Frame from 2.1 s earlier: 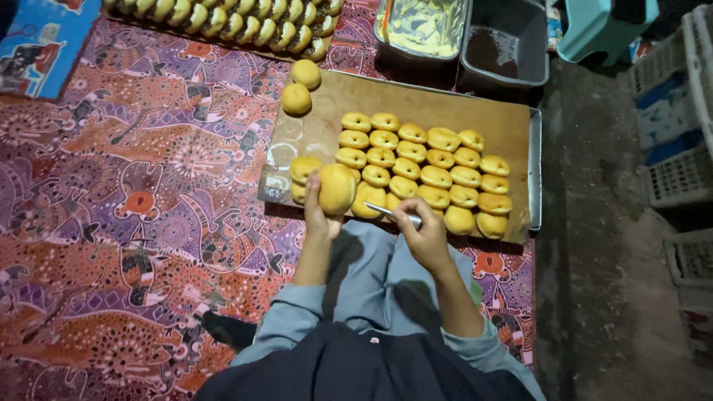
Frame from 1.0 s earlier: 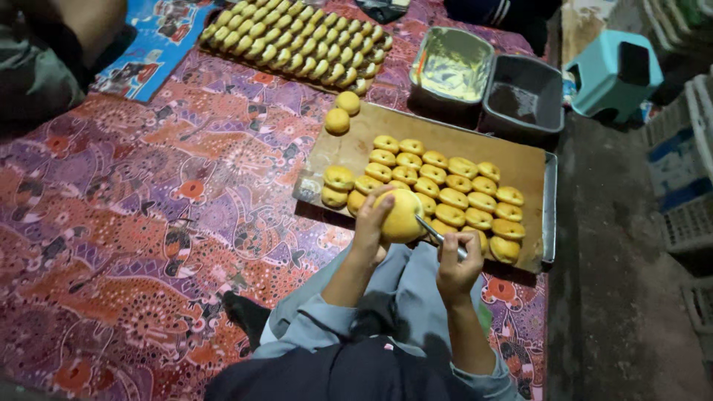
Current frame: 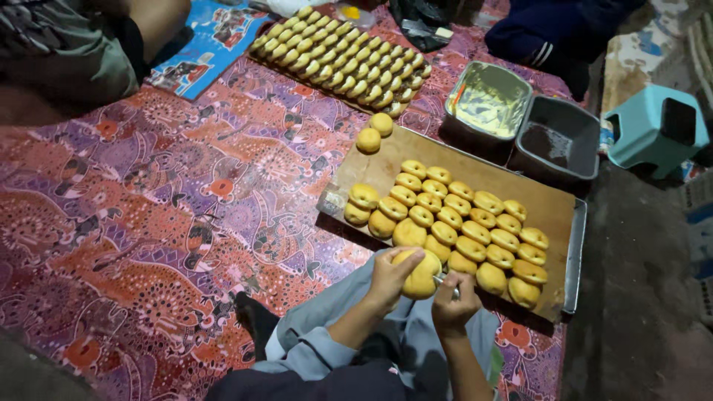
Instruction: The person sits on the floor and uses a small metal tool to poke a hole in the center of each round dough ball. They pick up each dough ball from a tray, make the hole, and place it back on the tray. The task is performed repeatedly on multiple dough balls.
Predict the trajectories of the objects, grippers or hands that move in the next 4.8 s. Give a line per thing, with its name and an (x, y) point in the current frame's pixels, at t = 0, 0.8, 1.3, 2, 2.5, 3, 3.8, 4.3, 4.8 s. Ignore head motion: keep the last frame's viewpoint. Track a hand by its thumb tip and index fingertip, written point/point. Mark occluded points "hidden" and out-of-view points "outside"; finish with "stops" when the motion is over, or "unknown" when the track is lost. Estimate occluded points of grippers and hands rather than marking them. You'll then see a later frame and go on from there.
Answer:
small metal tool: (448, 286) hidden hidden (466, 225) (505, 250) (502, 248) (497, 310) (475, 281) (458, 259)
round yellow dough ball: (418, 273) (415, 275) (393, 257) (378, 192) stops
round yellow dough ball: (368, 140) (368, 140) (368, 140) (368, 140) (377, 142) (463, 183) (478, 290) (454, 283) (427, 279)
left hand: (418, 254)/(419, 250) (414, 254)/(418, 256) (390, 237)/(395, 236) (373, 199)/(388, 188) (367, 147)/(351, 145) (441, 178)/(444, 177) (480, 290)/(482, 271) (447, 265)/(454, 264) (421, 263)/(423, 263)
right hand: (452, 273)/(449, 278) (430, 265)/(431, 270) (408, 242)/(408, 252) (484, 216)/(479, 229) (524, 244)/(514, 251) (512, 250)/(510, 255) (491, 289)/(491, 299) (474, 270)/(473, 279) (438, 261)/(438, 267)

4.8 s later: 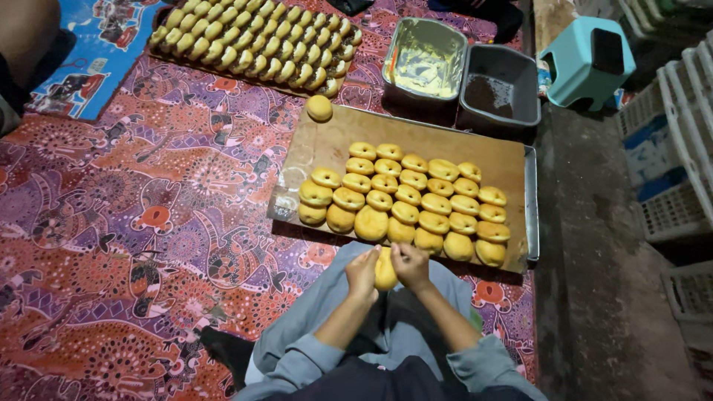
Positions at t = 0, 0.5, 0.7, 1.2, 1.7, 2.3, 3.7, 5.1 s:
small metal tool: (411, 241) (396, 222) (416, 225) (418, 249) (430, 244) (421, 221) (430, 267) hidden
round yellow dough ball: (384, 268) (348, 199) (323, 160) (333, 144) stops
round yellow dough ball: (320, 108) (320, 108) (320, 108) (320, 108) (326, 96) (363, 193) (399, 256) (389, 239)
left hand: (378, 247)/(380, 246) (350, 222)/(351, 188) (320, 177)/(327, 156) (327, 150)/(332, 146) (335, 97)/(317, 89) (349, 175)/(354, 168) (391, 231)/(404, 234) (400, 263)/(390, 220)
right hand: (394, 244)/(395, 250) (406, 209)/(405, 216) (429, 212)/(424, 223) (430, 237)/(425, 247) (441, 233)/(436, 244) (425, 220)/(423, 221) (434, 257)/(433, 262) (404, 219)/(406, 229)

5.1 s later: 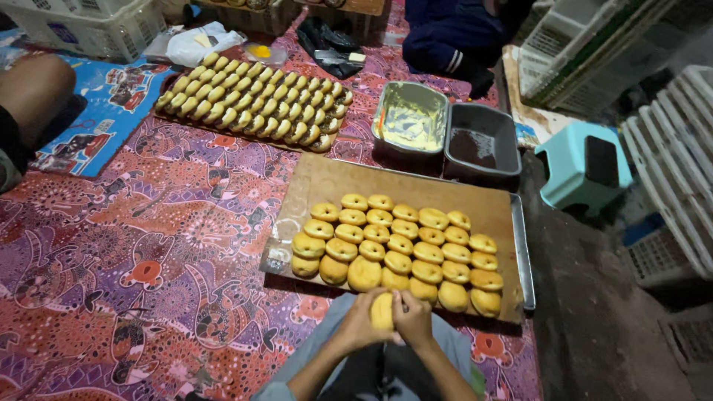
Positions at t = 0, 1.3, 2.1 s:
round yellow dough ball: (382, 312) (327, 196) (327, 196)
left hand: (395, 339)/(382, 292) (286, 203)/(281, 194) (277, 222)/(272, 230)
right hand: (396, 291)/(399, 301) (493, 318)/(488, 313) (496, 302)/(486, 293)

